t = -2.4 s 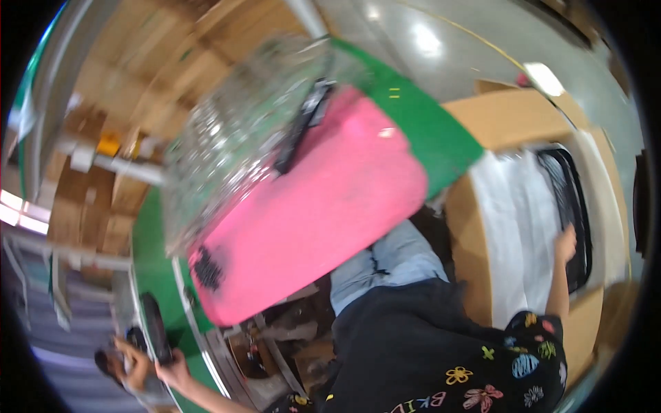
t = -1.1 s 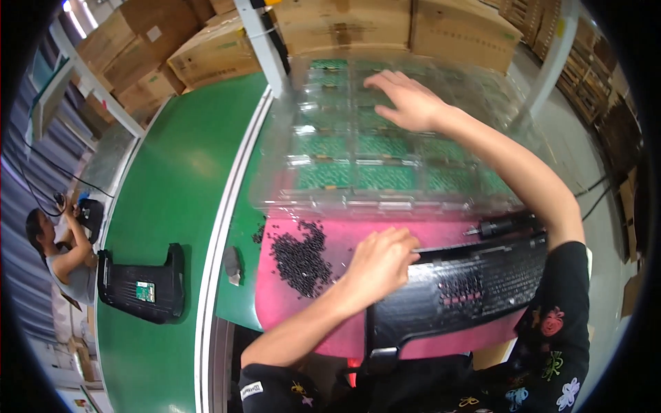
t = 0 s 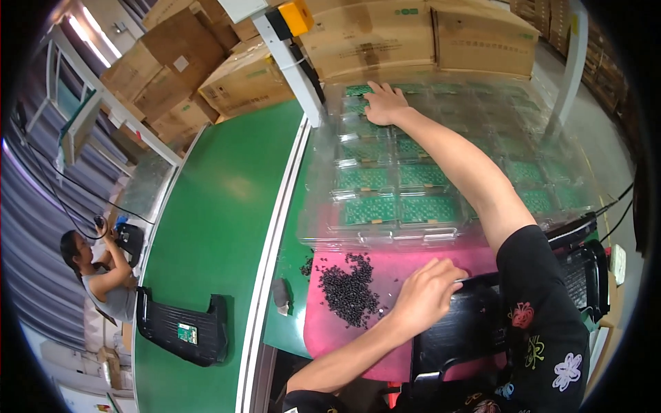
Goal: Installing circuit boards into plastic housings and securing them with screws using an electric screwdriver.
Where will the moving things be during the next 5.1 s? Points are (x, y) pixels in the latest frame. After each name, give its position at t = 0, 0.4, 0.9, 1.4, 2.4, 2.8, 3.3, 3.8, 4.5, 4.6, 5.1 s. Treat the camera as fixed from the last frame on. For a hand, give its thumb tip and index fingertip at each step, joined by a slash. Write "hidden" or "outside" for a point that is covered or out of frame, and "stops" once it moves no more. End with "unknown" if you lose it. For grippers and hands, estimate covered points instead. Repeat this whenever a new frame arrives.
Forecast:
green circuit board: (358, 92) (362, 87) (503, 276) (531, 276) (500, 308) stops
black electric screwdriver: (563, 233) (563, 233) (563, 233) (563, 233) (563, 233) (563, 233) (552, 229) (555, 215) (575, 275) (577, 278) (571, 287)
left hand: (456, 283)/(462, 273) (457, 283)/(463, 273) (471, 266)/(483, 233) (485, 289)/(494, 248) (467, 330)/(469, 300) (468, 330)/(475, 298) (360, 276)/(357, 264) (343, 270)/(343, 264) (488, 281)/(490, 277) (483, 285)/(483, 285) (482, 303)/(489, 293)
right hand: (370, 108)/(368, 93) (377, 112)/(371, 85) (519, 275)/(508, 253) (533, 287)/(549, 253) (516, 319)/(521, 290) (518, 319)/(520, 289) (586, 225)/(591, 202) (558, 209)/(555, 182) (615, 256)/(603, 241) (617, 268)/(607, 248) (611, 282)/(602, 258)

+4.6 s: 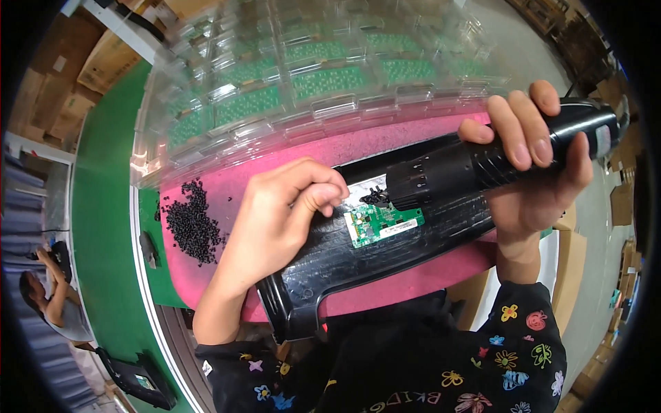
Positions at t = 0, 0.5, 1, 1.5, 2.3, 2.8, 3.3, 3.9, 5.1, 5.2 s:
black electric screwdriver: (496, 157) (482, 173) (510, 157) (490, 153) (473, 193) (468, 172) (425, 190) (403, 157) (489, 214) (486, 217)
left hand: (334, 189)/(335, 188) (347, 214)/(346, 198) (349, 224)/(343, 211) (354, 247)/(343, 236) (373, 243)/(360, 225) (350, 214)/(349, 194) (311, 162)/(310, 168) (329, 199)/(329, 189) (364, 226)/(366, 215) (365, 228)/(366, 220)
right hand: (584, 141)/(549, 106) (580, 165)/(545, 120) (580, 164)/(526, 119) (519, 145)/(476, 124) (586, 159)/(549, 132) (542, 124)/(498, 101) (492, 169)/(455, 135) (342, 186)/(346, 140) (607, 230)/(578, 166) (614, 227)/(582, 160)

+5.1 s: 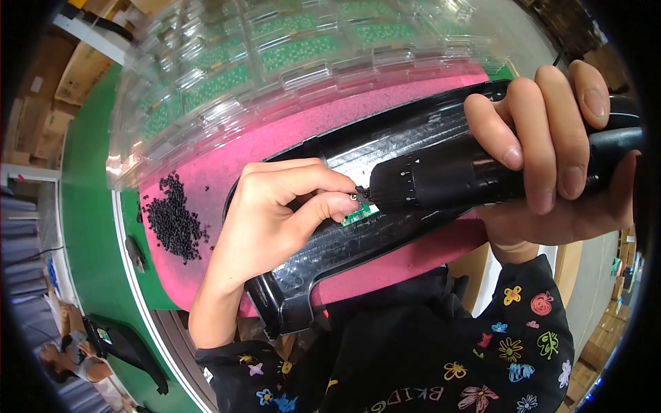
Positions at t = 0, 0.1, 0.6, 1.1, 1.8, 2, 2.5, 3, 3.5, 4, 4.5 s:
black plastic housing: (377, 201) (377, 201) (377, 201) (377, 201) (377, 201) (377, 201) (377, 201) (377, 201) (382, 196) (381, 210) (85, 292)
green circuit board: (364, 211) (364, 211) (364, 211) (364, 211) (376, 187) (379, 180) (370, 190) (374, 193) (377, 192) (374, 211) (87, 292)
black electric screwdriver: (501, 165) (500, 166) (485, 134) (462, 135) (494, 152) (509, 179) (529, 143) (521, 136) (481, 96) (444, 68) (444, 68)
clear plastic tray: (284, 50) (284, 50) (284, 50) (284, 50) (284, 50) (284, 50) (284, 50) (284, 50) (284, 50) (284, 50) (267, 37)
left hand: (351, 201)/(352, 189) (352, 203)/(353, 194) (334, 172)/(323, 177) (328, 164)/(309, 164) (350, 217)/(340, 203) (362, 225)/(352, 212) (348, 233)/(346, 172) (333, 230)/(347, 180) (286, 165)/(278, 143) (280, 198)/(279, 180) (139, 355)/(115, 332)

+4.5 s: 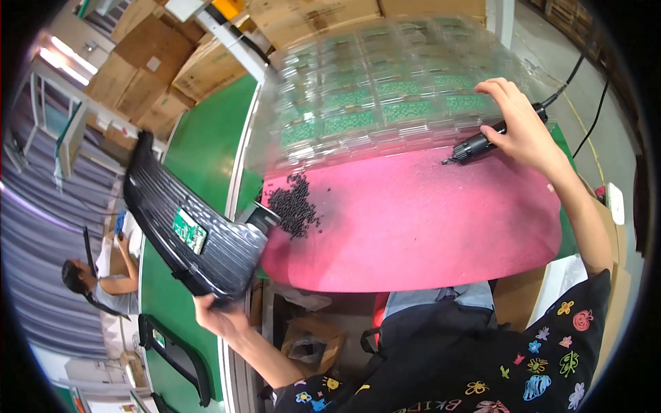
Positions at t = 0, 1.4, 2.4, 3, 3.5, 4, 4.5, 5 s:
black plastic housing: (188, 229) (194, 345) stops
green circuit board: (189, 230) (182, 329) stops
clear plastic tray: (382, 93) outside hidden hidden hidden hidden hidden hidden
white foam sheet: (563, 281) (563, 281) (563, 281) (563, 281) (581, 360) (585, 342) hidden hidden
left hand: (205, 300)/(192, 274) (222, 276)/(203, 263) (550, 232)/(554, 213) (556, 246)/(560, 225) (522, 256)/(525, 257) (530, 283)/(537, 286) (525, 288)/(531, 288) (513, 273)/(519, 271)

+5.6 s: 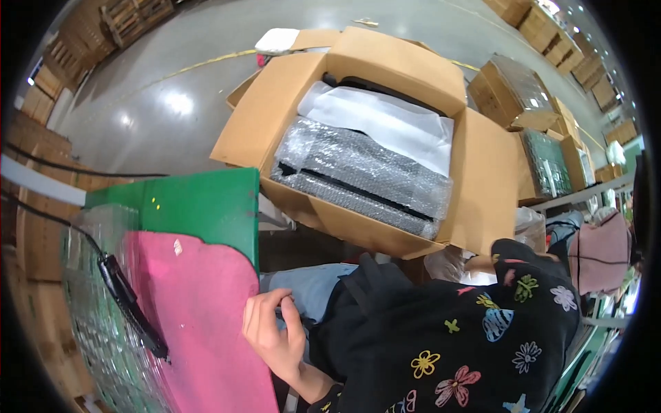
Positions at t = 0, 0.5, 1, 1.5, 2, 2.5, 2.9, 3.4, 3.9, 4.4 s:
black plastic housing: (356, 191) (333, 191) (346, 180) (360, 167) (256, 251) (198, 384) (202, 384) (209, 368) (221, 355) (221, 355)
green circuit board: hidden hidden hidden hidden hidden (67, 250) (67, 250) (63, 247) outside (160, 411)
left hand: (286, 300)/(285, 294) (292, 299)/(291, 295) (296, 301)/(293, 295) (305, 320)/(299, 321) outside (190, 382)/(184, 381) (193, 382)/(191, 385) (192, 380)/(191, 385) (164, 403)/outside (179, 408)/(162, 398)
right hand: (489, 242)/(489, 242) (370, 201)/(365, 195) (380, 185)/(371, 172) (422, 115)/(408, 106) (223, 178)/(220, 152) (78, 268)/(71, 264) (82, 235)/(81, 216) (74, 234)/(65, 218) (97, 353)/(93, 372) (165, 366)/(139, 384)

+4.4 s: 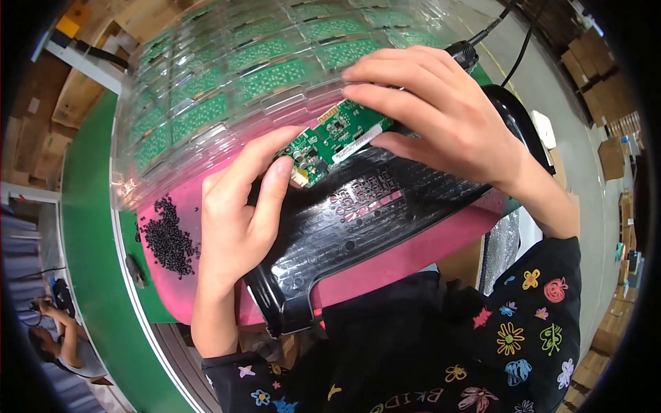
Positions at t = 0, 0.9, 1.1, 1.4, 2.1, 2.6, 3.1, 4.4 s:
green circuit board: (333, 139) (366, 193) (365, 191) (360, 193) (352, 200) (352, 200) (352, 200) hidden
black electric screwdriver: (452, 60) (452, 60) (452, 60) (452, 60) (387, 67) (368, 76) (416, 120) (452, 153)
left hand: (285, 162)/(294, 129) (336, 231)/(327, 193) (335, 230)/(326, 190) (339, 234)/(330, 187) (198, 211)/(191, 202) (301, 186)/(296, 177) (332, 200)/(324, 190) (341, 220)/(335, 203)
right hand: (386, 137)/(355, 90) (406, 206)/(395, 161) (405, 205)/(395, 162) (413, 208)/(396, 157) (444, 41)/(464, 6) (466, 13)/outside (529, 136)/(463, 38) (551, 237)/(502, 58)

